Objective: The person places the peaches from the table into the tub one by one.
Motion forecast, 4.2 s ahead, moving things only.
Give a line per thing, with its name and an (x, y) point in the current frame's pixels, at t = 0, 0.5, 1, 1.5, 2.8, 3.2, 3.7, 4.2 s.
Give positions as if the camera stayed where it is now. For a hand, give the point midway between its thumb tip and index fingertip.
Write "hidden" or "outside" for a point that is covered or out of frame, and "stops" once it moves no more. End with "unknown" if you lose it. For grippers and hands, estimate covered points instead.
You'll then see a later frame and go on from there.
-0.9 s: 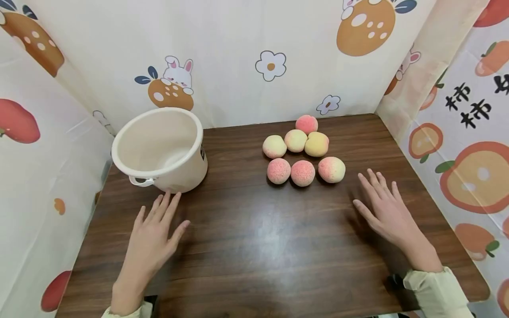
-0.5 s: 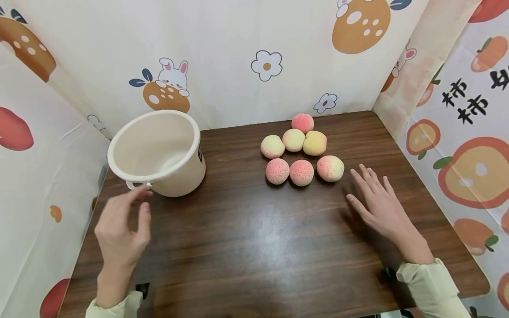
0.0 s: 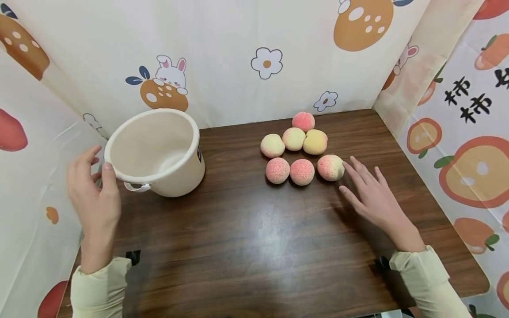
white plastic tub: (156, 153) (156, 153) (155, 152) (159, 154) (185, 157) (196, 157) (201, 156) (201, 156)
yellow and pink peach: (331, 168) (331, 168) (328, 167) (328, 167) (322, 161) (312, 151) (291, 137) (255, 128)
left hand: (98, 154) (98, 151) (104, 154) (109, 154) (136, 154) (150, 152) (155, 150) (156, 150)
right hand: (343, 175) (336, 168) (326, 164) (321, 162) (315, 156) (305, 148) (282, 135) (243, 124)

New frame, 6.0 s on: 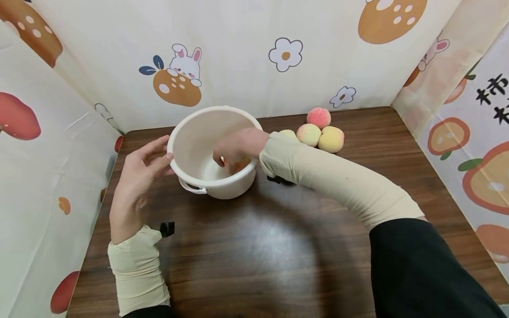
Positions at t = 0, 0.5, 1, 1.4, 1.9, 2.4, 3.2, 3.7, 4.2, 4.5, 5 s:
right hand: (228, 169) (232, 172) (229, 171) (220, 159) (214, 139) (238, 130) (287, 131) (303, 149) (306, 163) (304, 167) (305, 168)

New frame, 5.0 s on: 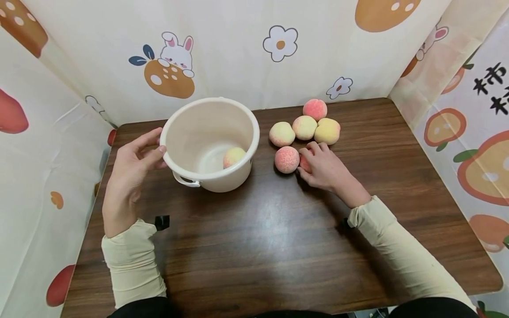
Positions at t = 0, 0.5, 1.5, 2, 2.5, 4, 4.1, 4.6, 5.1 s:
pink peach: (310, 161) (311, 158) (295, 139) (281, 126) (264, 115) (219, 137) (217, 140) (207, 154) (205, 161)
right hand: (301, 161) (305, 160) (291, 139) (275, 128) (260, 114) (212, 137) (209, 139) (196, 158) (200, 165)

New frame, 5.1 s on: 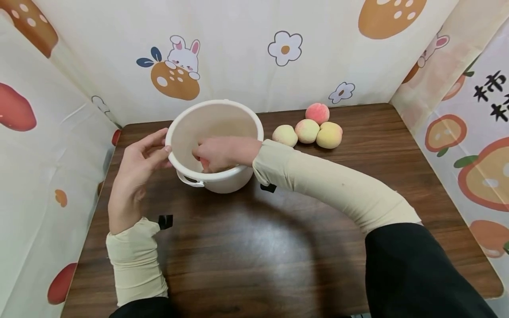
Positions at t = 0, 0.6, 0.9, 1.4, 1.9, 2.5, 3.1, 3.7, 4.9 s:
right hand: (204, 166) (202, 173) (205, 175) (208, 181) (202, 178) (202, 158) (213, 147) (233, 142) (265, 142)

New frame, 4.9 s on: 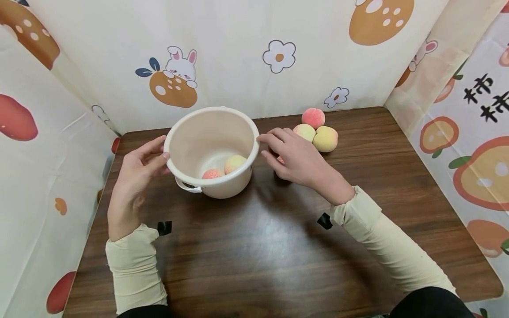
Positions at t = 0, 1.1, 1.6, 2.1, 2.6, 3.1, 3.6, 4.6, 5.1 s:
pink peach: (285, 166) (285, 166) (284, 166) (285, 167) (285, 168) (284, 167) (283, 162) (279, 147) (272, 138)
right hand: (261, 146) (276, 159) (277, 163) (275, 167) (274, 168) (273, 168) (273, 163) (269, 146) (263, 138)

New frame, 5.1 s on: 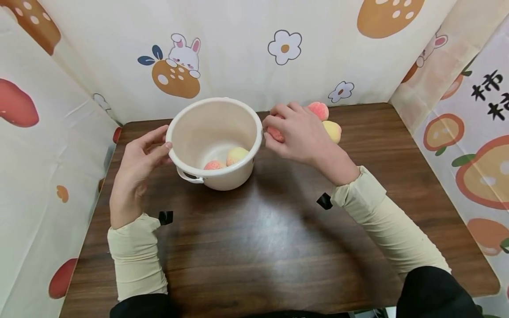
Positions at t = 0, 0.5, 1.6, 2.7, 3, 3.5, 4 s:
pink peach: (278, 131) (265, 122) (224, 133) (210, 146) (211, 147) (216, 147) (216, 147)
right hand: (267, 131) (253, 122) (212, 137) (203, 158) (208, 159) (219, 156) (210, 147)

